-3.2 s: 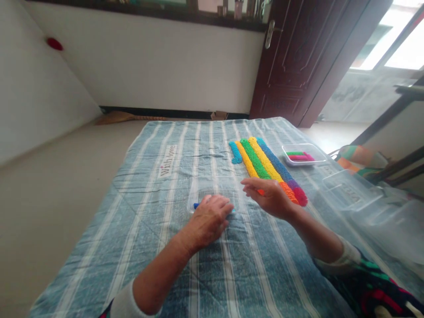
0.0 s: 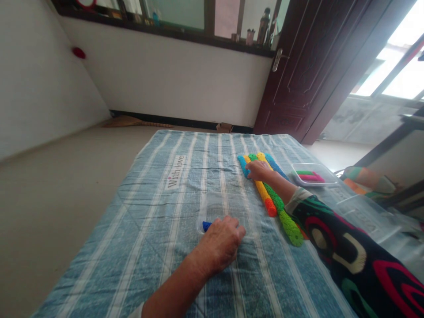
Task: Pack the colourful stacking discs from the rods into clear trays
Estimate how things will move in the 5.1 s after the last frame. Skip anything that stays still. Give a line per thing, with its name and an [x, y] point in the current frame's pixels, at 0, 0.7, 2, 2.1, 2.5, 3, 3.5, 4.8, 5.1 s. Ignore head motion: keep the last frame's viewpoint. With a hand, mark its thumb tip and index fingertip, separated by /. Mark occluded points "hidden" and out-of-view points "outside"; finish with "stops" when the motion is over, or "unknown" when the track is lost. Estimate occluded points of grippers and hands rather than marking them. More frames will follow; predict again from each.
small stack of light blue discs: [248, 174] [247, 174] [247, 173] [248, 182] [251, 224] [247, 228] [245, 227] [246, 233] hidden
left hand: [236, 238]/[238, 243] [234, 240]/[239, 243] [235, 238]/[239, 243] [234, 239]/[239, 243] [236, 237]/[240, 239] [234, 242]/[244, 239] [233, 239]/[241, 232] [237, 240]/[245, 237] [237, 237]/[242, 242]
right hand: [249, 177]/[248, 172] [249, 176]/[248, 171] [250, 176]/[245, 175] [250, 185]/[244, 184] [257, 220]/[248, 231] [251, 226]/[246, 233] [249, 228]/[235, 224] [256, 190]/[245, 183] [260, 171]/[255, 167]

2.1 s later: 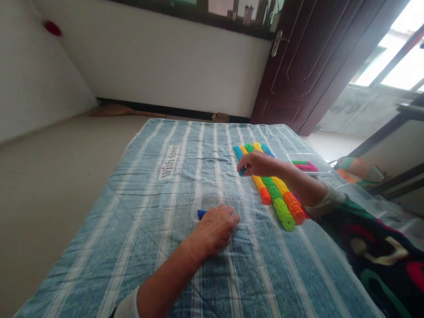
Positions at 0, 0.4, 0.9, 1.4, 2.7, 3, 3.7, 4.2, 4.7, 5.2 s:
small stack of light blue discs: [242, 171] [245, 212] [241, 216] [239, 215] [240, 221] hidden hidden hidden hidden hidden
left hand: [228, 226]/[233, 230] [230, 224]/[234, 226] [227, 229]/[237, 226] [227, 227]/[235, 219] [231, 227]/[238, 224] [231, 225]/[236, 229] stops
right hand: [244, 174]/[238, 174] [251, 209]/[242, 219] [245, 214]/[240, 221] [243, 216]/[229, 212] [250, 179]/[239, 173] [255, 161]/[249, 158] [243, 165]/[240, 160] [244, 162]/[240, 160] [245, 162]/[240, 162] [244, 171]/[239, 172]

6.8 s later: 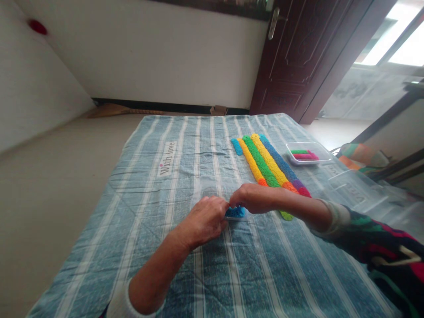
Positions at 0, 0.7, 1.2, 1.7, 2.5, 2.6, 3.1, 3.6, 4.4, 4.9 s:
left hand: [224, 222]/[231, 214] [225, 220]/[227, 215] [225, 218]/[227, 217] [224, 215]/[227, 216] [224, 222]/[229, 215] [225, 219]/[228, 211] [241, 234]/[241, 236] [249, 255]/[246, 263] [248, 258]/[245, 264] [245, 256]/[244, 264]
right hand: [247, 204]/[236, 213] [242, 205]/[234, 212] [244, 206]/[235, 212] [241, 205]/[234, 210] [251, 207]/[247, 215] [262, 215]/[255, 222] [262, 230]/[256, 233] stops

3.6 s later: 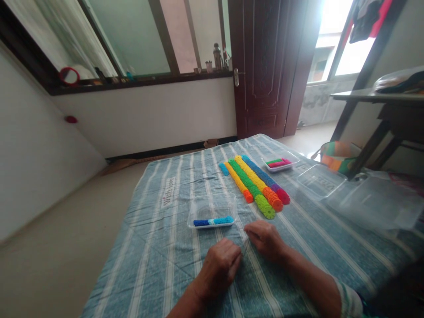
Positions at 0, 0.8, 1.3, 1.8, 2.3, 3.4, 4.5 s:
left hand: [239, 254]/[238, 263] [239, 258]/[238, 264] [237, 257]/[237, 265] [237, 257]/[237, 265] [237, 255]/[237, 263] [236, 251]/[237, 258] [223, 228]/[227, 231]
right hand: [249, 232]/[247, 237] [249, 232]/[246, 235] [249, 232]/[246, 235] [249, 233]/[246, 236] [250, 234]/[246, 237] [250, 236]/[247, 239] [249, 241]/[251, 246]

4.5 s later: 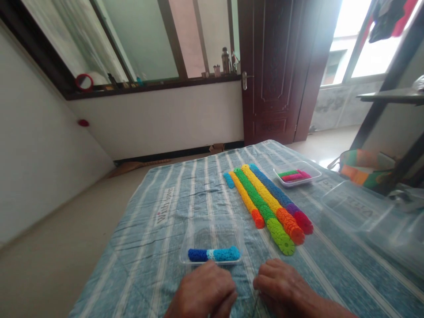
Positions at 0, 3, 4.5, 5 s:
small stack of yellow discs: [232, 174] [232, 174] [223, 168] [202, 230]
left hand: [227, 283]/[233, 287] [229, 175]/[228, 174] [224, 172]/[223, 169] [199, 235]/[202, 230]

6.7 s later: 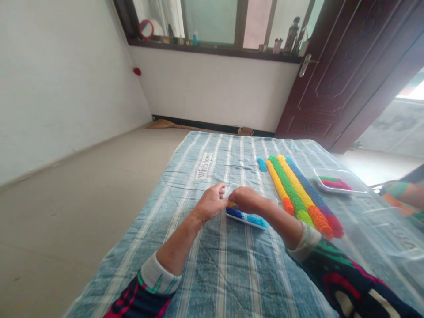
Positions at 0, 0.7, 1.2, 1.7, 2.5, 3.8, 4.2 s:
left hand: [228, 202]/[227, 187] [231, 201]/[231, 196] [230, 198]/[229, 196] [227, 197]/[228, 193] [231, 172]/[231, 173] stops
right hand: [234, 204]/[232, 206] [231, 202]/[229, 201] [230, 201]/[227, 198] [253, 175]/[251, 177] [274, 161]/[271, 160] [270, 162]/[259, 153] [271, 164]/[258, 154]

